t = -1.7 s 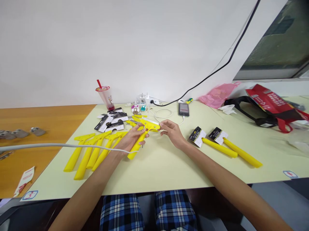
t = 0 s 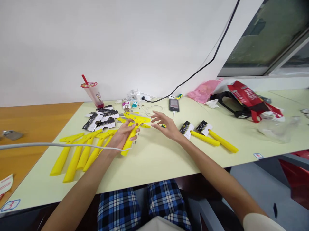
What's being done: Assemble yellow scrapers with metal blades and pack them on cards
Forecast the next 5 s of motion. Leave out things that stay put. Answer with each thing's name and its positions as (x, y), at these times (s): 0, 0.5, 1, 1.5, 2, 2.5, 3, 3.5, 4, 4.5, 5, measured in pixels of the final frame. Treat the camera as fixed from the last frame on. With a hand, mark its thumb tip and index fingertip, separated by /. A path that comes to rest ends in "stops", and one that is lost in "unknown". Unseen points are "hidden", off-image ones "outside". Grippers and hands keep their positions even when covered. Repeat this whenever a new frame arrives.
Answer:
yellow scraper: (133, 132) (128, 130) stops
metal scraper blade: (142, 116) (131, 111) (128, 113) hidden hidden hidden hidden hidden hidden hidden hidden
green and yellow screwdriver: (164, 126) (164, 126) (146, 98) (116, 97) (115, 100) (115, 100) (114, 93) (122, 90) (122, 96) (126, 100) (126, 102)
left hand: (137, 126)/(133, 121) (130, 122)/(127, 116) (129, 122)/(126, 118) stops
right hand: (153, 125)/(152, 115) (172, 138)/(174, 132) (150, 100)/(154, 84) (128, 99)/(127, 81) (126, 101)/(124, 86) (121, 104)/(123, 92) (120, 103)/(111, 92) (123, 101)/(118, 93) (124, 103)/(113, 93) (124, 106)/(117, 98) (126, 107)/(115, 97)

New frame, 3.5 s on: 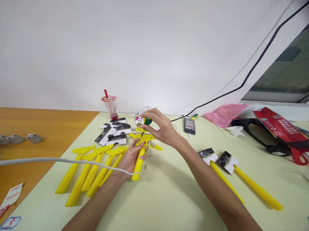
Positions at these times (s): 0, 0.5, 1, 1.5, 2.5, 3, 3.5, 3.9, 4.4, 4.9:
green and yellow screwdriver: (147, 122) (146, 127) (150, 132) (150, 135) (149, 135) (154, 136) (153, 134) stops
right hand: (142, 127)/(139, 117) (142, 128)/(134, 117) (142, 130)/(136, 121) (144, 131)/(135, 121) (145, 134)/(141, 130) (144, 133)/(143, 127) (146, 132)/(144, 128) (144, 132)/(145, 128) (144, 134)/(143, 129) (145, 132)/(143, 128)

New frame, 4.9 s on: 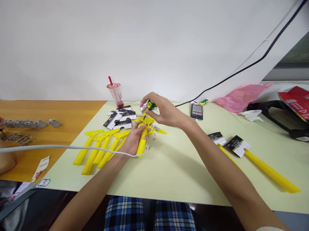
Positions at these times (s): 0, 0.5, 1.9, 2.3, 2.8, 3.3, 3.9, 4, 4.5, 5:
green and yellow screwdriver: (150, 107) (149, 107) (149, 108) (157, 100) (157, 100) (157, 101) (156, 101) (156, 101) (157, 104) (155, 106)
left hand: (148, 125)/(142, 122) (149, 126)/(143, 123) (148, 125)/(143, 121) (145, 123)/(140, 120) stops
right hand: (146, 111)/(144, 106) (143, 112)/(144, 107) (143, 114)/(144, 108) (146, 108)/(154, 100) (147, 108)/(154, 100) (147, 107)/(155, 101) (152, 105)/(149, 99) (150, 105)/(150, 101) (150, 107)/(149, 103) (150, 109)/(148, 104)

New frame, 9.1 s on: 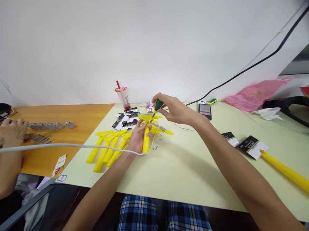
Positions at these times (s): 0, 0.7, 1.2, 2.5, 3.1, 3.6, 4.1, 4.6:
yellow scraper: (147, 133) (146, 132) (145, 129) (124, 130) (136, 106) (151, 95) (146, 84) (144, 106)
metal scraper blade: (149, 114) (149, 114) (146, 110) (123, 109) (137, 86) (154, 69) (151, 55) (145, 79)
green and yellow screwdriver: (158, 106) (157, 106) (171, 89) (143, 100) (159, 85) (182, 72) (185, 67) (169, 79)
black and white packaging card: hidden hidden hidden hidden (117, 118) (116, 119) (135, 113) (139, 113)
left hand: (148, 123)/(143, 120) (148, 123)/(143, 119) (145, 121)/(142, 117) (126, 121)/(123, 116) (123, 108)/(119, 107) (122, 124)/(118, 120) (126, 123)/(132, 123) (127, 126)/(136, 123)
right hand: (160, 111)/(154, 106) (156, 112)/(154, 107) (163, 98)/(161, 78) (128, 108)/(134, 104) (144, 88)/(147, 91) (164, 71)/(166, 75) (169, 64)/(163, 66) (158, 80)/(157, 84)

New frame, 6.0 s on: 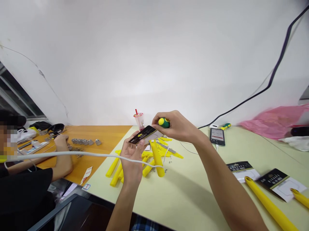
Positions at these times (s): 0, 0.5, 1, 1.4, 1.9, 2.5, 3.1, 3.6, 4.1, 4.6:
yellow scraper: (155, 151) (155, 158) (149, 166) (148, 164) (151, 159) (143, 158) (111, 129) (174, 152) (196, 206) (227, 215)
green and yellow screwdriver: (164, 123) (162, 126) (160, 132) (159, 136) (166, 131) (163, 135) (205, 208) (217, 221) outside outside
black and white packaging card: (146, 136) (151, 142) (146, 149) (143, 155) (149, 149) (149, 145) (102, 112) (183, 119) (187, 167) (208, 187)
left hand: (143, 139)/(138, 138) (148, 144)/(148, 141) (151, 148)/(150, 150) (155, 146)/(164, 157) (149, 150)/(159, 148) (148, 149)/(152, 151) (105, 117)/(113, 119) (173, 121)/(189, 118) unknown
right hand: (154, 126)/(155, 129) (150, 130)/(152, 132) (149, 139)/(152, 141) (154, 143)/(154, 143) (164, 136)/(159, 139) (154, 140)/(154, 141) (176, 187)/(177, 185) (184, 196)/(183, 168) (185, 211)/(187, 207) (214, 203)/(231, 221)

